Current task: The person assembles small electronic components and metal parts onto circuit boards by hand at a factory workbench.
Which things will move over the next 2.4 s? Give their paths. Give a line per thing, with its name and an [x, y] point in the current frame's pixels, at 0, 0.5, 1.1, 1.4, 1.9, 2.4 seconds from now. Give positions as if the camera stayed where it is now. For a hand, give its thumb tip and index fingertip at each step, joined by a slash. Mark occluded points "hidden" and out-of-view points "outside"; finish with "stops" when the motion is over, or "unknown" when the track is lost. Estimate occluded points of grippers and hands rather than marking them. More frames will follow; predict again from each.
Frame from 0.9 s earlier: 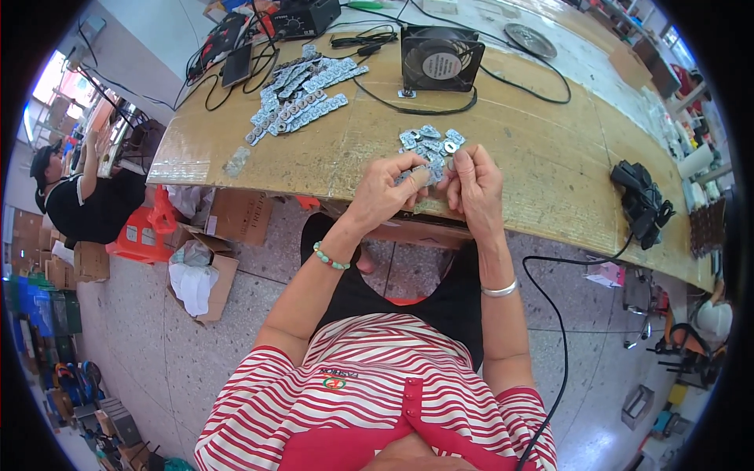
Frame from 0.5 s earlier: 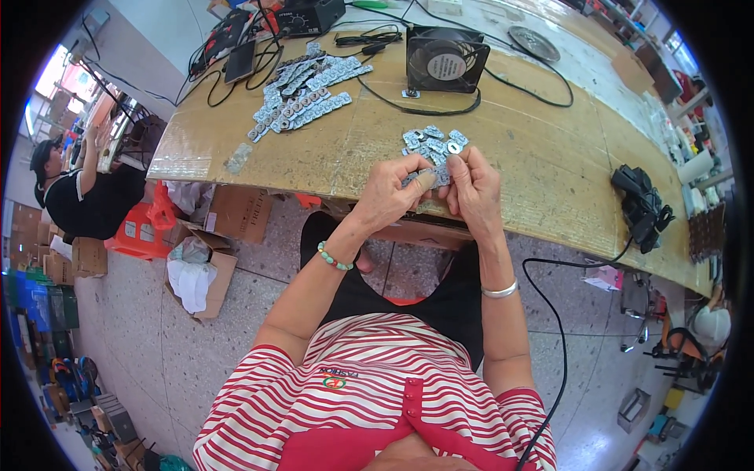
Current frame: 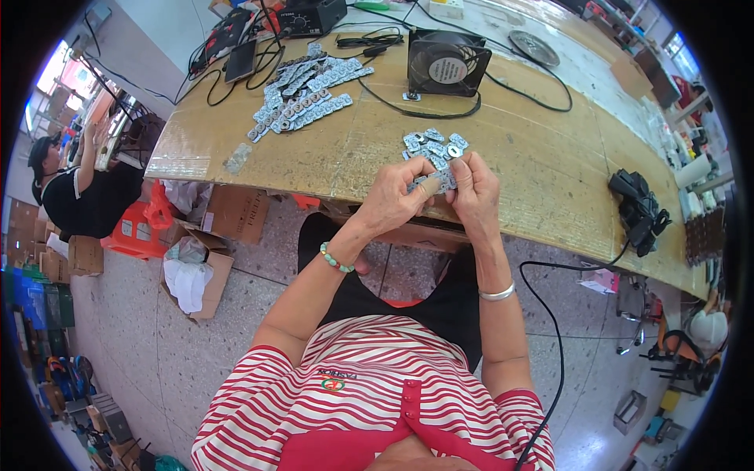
strip of small circuit boards: [426, 179] [423, 180] [424, 181] [426, 180] [433, 167] [416, 159]
left hand: [438, 184]/[432, 190] [434, 187]/[429, 183] [430, 190]/[431, 178] [431, 189]/[431, 176] [447, 177]/[442, 168] [431, 162]/[425, 153]
right hand: [454, 161]/[450, 175] [459, 156]/[453, 171] [450, 160]/[450, 174] [452, 161]/[453, 175] [467, 158]/[465, 174] [472, 156]/[468, 169]

